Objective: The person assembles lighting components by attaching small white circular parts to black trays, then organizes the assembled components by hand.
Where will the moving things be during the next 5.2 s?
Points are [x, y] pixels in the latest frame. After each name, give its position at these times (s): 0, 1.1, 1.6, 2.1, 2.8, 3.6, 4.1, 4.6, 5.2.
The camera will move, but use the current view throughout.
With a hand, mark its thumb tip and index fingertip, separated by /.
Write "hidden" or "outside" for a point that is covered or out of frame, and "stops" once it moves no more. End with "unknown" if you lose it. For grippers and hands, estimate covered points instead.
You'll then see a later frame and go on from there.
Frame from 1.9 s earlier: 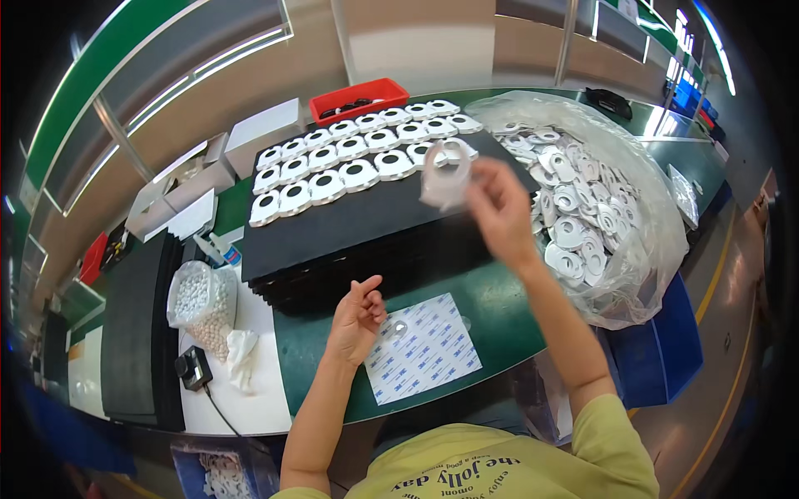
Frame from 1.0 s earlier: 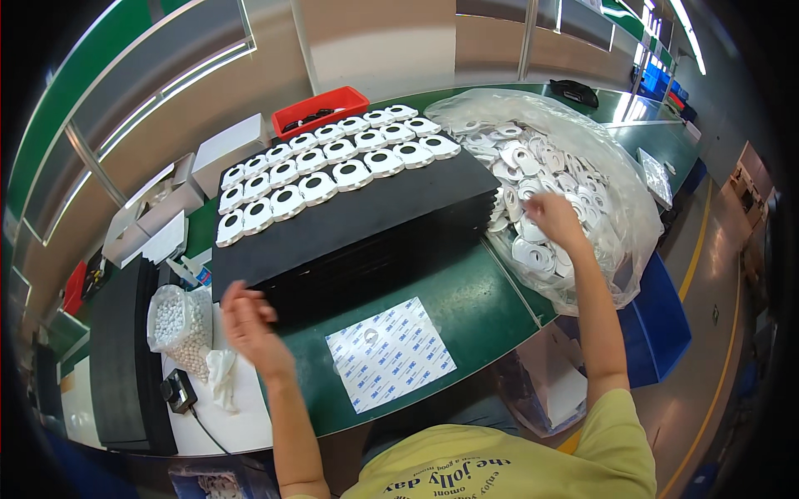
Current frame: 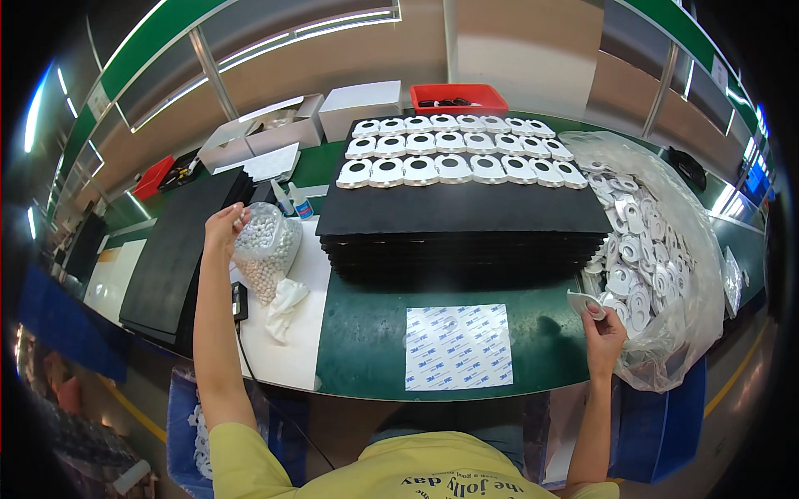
white plastic plate with round hole: [584, 304] [456, 310] [485, 281] [470, 267] [363, 205] [350, 212] stops
white plastic plate with round hole: hidden hidden hidden hidden hidden hidden [643, 295] [511, 307] [468, 309]
handful of small white round parts: [240, 218] [431, 284] [439, 288] [460, 280] [420, 292] [469, 286] [474, 283] [452, 289] [445, 282]
left hand: [239, 204]/[242, 205] [434, 271]/[444, 264] [442, 272]/[449, 268] [459, 281]/[464, 273] [421, 274]/[433, 268] [465, 273]/[475, 275] [470, 279]/[478, 276] [453, 277]/[460, 273] [446, 275]/[451, 268]
right hand: [589, 312]/[593, 304] [477, 312]/[478, 307] [494, 287]/[493, 285] [489, 274]/[487, 273] [384, 206]/[388, 187] [616, 270]/[617, 265] [635, 291]/[644, 284] [523, 309]/[524, 306] [484, 308]/[486, 305]

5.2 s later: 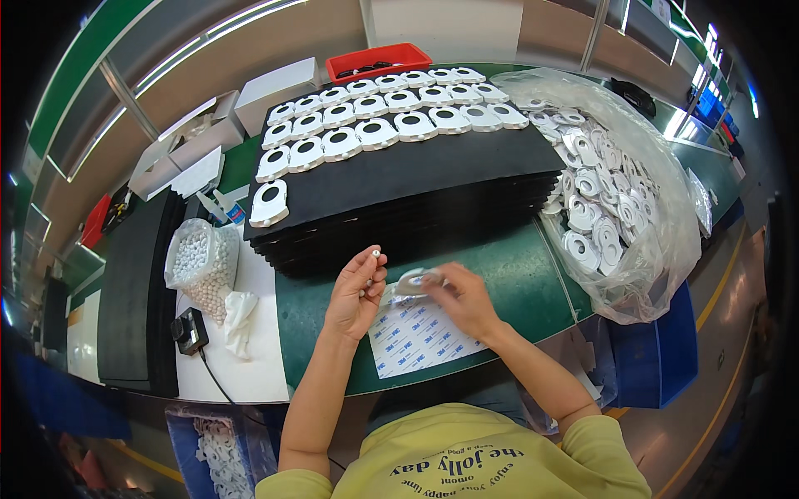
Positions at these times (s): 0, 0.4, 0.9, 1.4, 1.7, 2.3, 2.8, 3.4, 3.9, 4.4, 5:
white plastic plate with round hole: [417, 283] [422, 237] [381, 226] [304, 193] stops
white plastic plate with round hole: hidden hidden hidden hidden [617, 244] [600, 249] [449, 278] [431, 260] [415, 235] [366, 175] [350, 179]
handful of small white round parts: [372, 266] [396, 267] [366, 279] [362, 284] [380, 288] [407, 261] [385, 259] [385, 261] [397, 266] [371, 285] [394, 279]
left hand: [370, 257]/[377, 247] [391, 266]/[400, 259] [362, 261]/[376, 255] [358, 263]/[373, 251] [372, 252]/[387, 263] [402, 261]/[409, 248] [380, 258]/[387, 250] [379, 259]/[386, 251] [390, 266]/[398, 260] [373, 261]/[381, 246] [386, 250]/[404, 251]
right hand: [426, 287]/[429, 282] [435, 243]/[430, 241] [379, 237]/[380, 228] [288, 179]/[305, 160] [477, 190]/[477, 176] [601, 268]/[610, 255] [472, 291]/[469, 283] [444, 280]/[443, 275] [432, 250]/[430, 250] [384, 168]/[383, 152] [552, 183]/[551, 172]

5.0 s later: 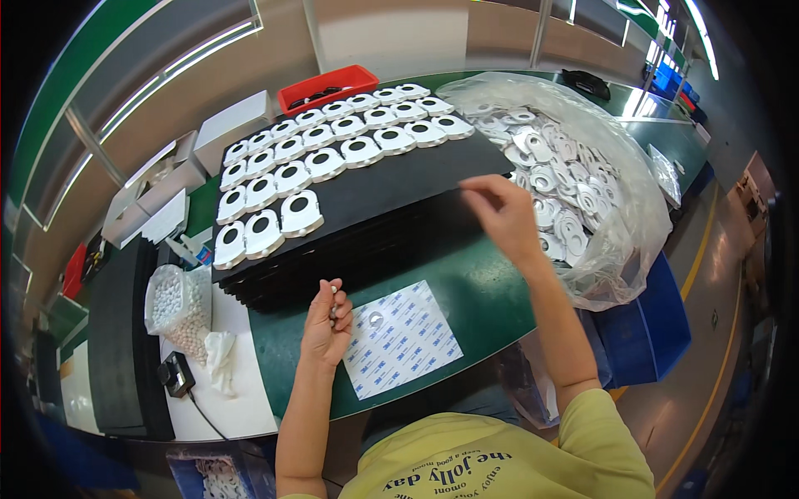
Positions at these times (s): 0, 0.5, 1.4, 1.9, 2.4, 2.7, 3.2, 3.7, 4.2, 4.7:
white plastic plate with round hole: hidden [545, 243] [370, 309] [378, 257] [358, 263] [343, 199] stops
white plastic plate with round hole: hidden hidden [529, 245] [529, 245] [529, 245] [529, 245] [529, 245] [543, 241] [478, 271] [371, 295]
handful of small white round parts: [333, 308] [348, 292] [316, 307] [334, 291] [329, 302] [322, 313] [329, 318] [348, 300] [332, 295] [323, 294]
left hand: [322, 283]/[340, 281] [344, 287]/[352, 277] [314, 287]/[319, 277] [331, 291]/[336, 281] [329, 300]/[334, 298] [315, 288]/[326, 279] [328, 287]/[337, 279] [347, 284]/[351, 270] [328, 290]/[335, 284] [321, 288]/[327, 280]
right hand: [470, 196]/[468, 186] [558, 262]/[556, 246] [374, 314]/[373, 304] [371, 277]/[370, 271] [354, 285]/[356, 278] [343, 207]/[343, 185] [405, 185]/[401, 174] [543, 256]/[548, 235] [479, 284]/[481, 269] [380, 303]/[379, 299]

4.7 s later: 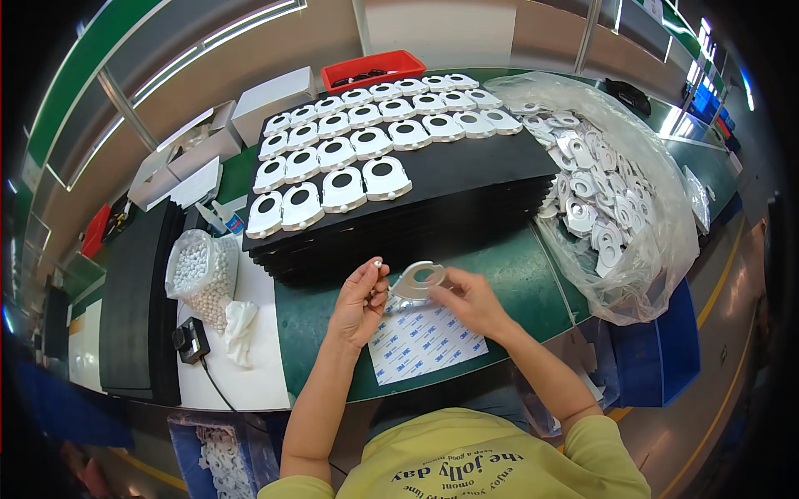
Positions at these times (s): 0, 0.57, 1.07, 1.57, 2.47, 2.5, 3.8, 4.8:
white plastic plate with round hole: [417, 281] [420, 273] [415, 248] [438, 155] [430, 170] stops
white plastic plate with round hole: hidden hidden hidden [600, 211] [597, 220] [597, 219] [425, 243] [484, 149]
handful of small white round parts: [375, 274] [370, 271] [394, 273] [377, 291] hidden hidden [387, 269] [384, 283]
left hand: [373, 267]/[379, 260] [367, 266]/[376, 256] [390, 275]/[395, 266] [380, 265]/[389, 253] [384, 265]/[403, 262] [383, 265]/[402, 263] [380, 267]/[392, 265] [384, 273]/[391, 253]
right hand: [435, 290]/[432, 285] [428, 288]/[429, 282] [429, 256]/[424, 255] [468, 151]/[464, 138] [599, 228]/[609, 221] [600, 229]/[609, 222] [438, 258]/[435, 253] [517, 139]/[517, 127]

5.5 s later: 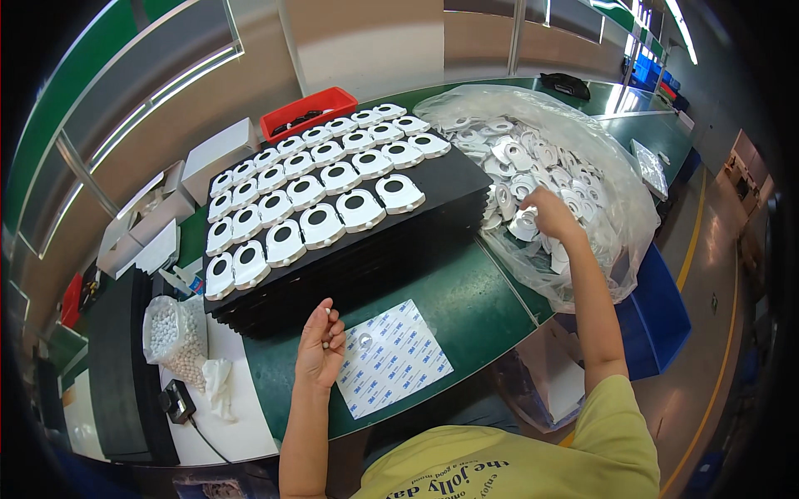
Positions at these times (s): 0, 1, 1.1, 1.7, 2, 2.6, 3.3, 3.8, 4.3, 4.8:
white plastic plate with round hole: [526, 223] [382, 317] [361, 320] [355, 313] [348, 283] [339, 287] [421, 180] stops
white plastic plate with round hole: hidden hidden hidden hidden hidden hidden hidden [498, 200] [505, 209] [374, 314]
handful of small white round parts: [327, 327] [306, 317] [302, 316] [295, 317] [307, 318] [307, 321] [314, 334] [312, 326] [310, 318] [304, 320]
left hand: [317, 307]/[328, 304] [302, 318]/[306, 307] [298, 317]/[303, 306] [290, 319]/[294, 309] [302, 319]/[310, 310] [306, 320]/[311, 314] [305, 313]/[316, 306] [312, 311]/[317, 307] [308, 320]/[311, 306] [300, 321]/[303, 313]
right hand: [532, 212]/[531, 207] [379, 323]/[369, 319] [359, 331]/[355, 329] [343, 326]/[344, 325] [333, 293]/[330, 299] [325, 297]/[325, 303] [441, 152]/[440, 148] [489, 211]/[512, 207] [505, 218]/[509, 207] [365, 333]/[363, 327]

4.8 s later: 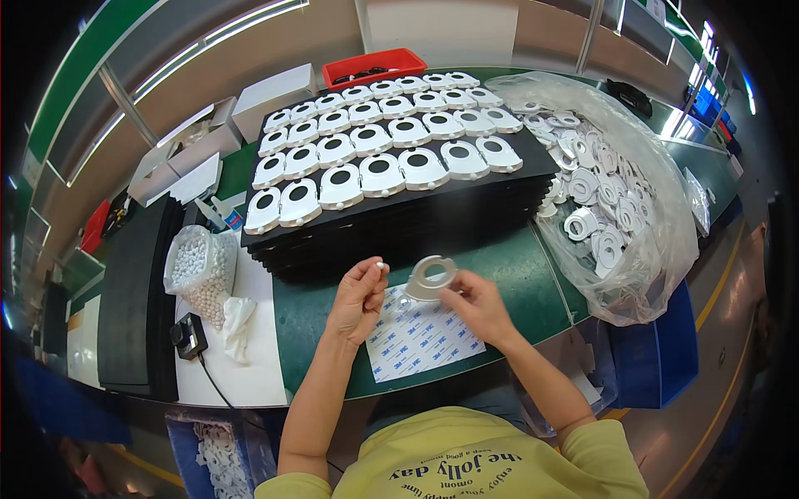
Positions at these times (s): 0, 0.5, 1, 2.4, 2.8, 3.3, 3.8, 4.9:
white plastic plate with round hole: [429, 278] [412, 279] [405, 238] [537, 151] [537, 151] [537, 151] [537, 151] hidden
handful of small white round parts: [380, 267] [365, 260] [381, 266] hidden hidden hidden hidden hidden
black foam tray sheet: [131, 293] [131, 293] [131, 293] [131, 293] [131, 293] [75, 367] hidden [488, 142]
left hand: [375, 267]/[379, 259] [359, 262]/[366, 252] [377, 270]/[383, 257] [103, 298]/[114, 284] [72, 325]/[76, 320] [102, 385]/[80, 376] unknown
right hand: [444, 293]/[442, 286] [424, 290]/[424, 288] [410, 255]/[408, 255] [539, 314]/[535, 307] [527, 348]/[522, 340] [550, 350]/[546, 345] [577, 324]/[575, 318] [649, 205]/[651, 183]

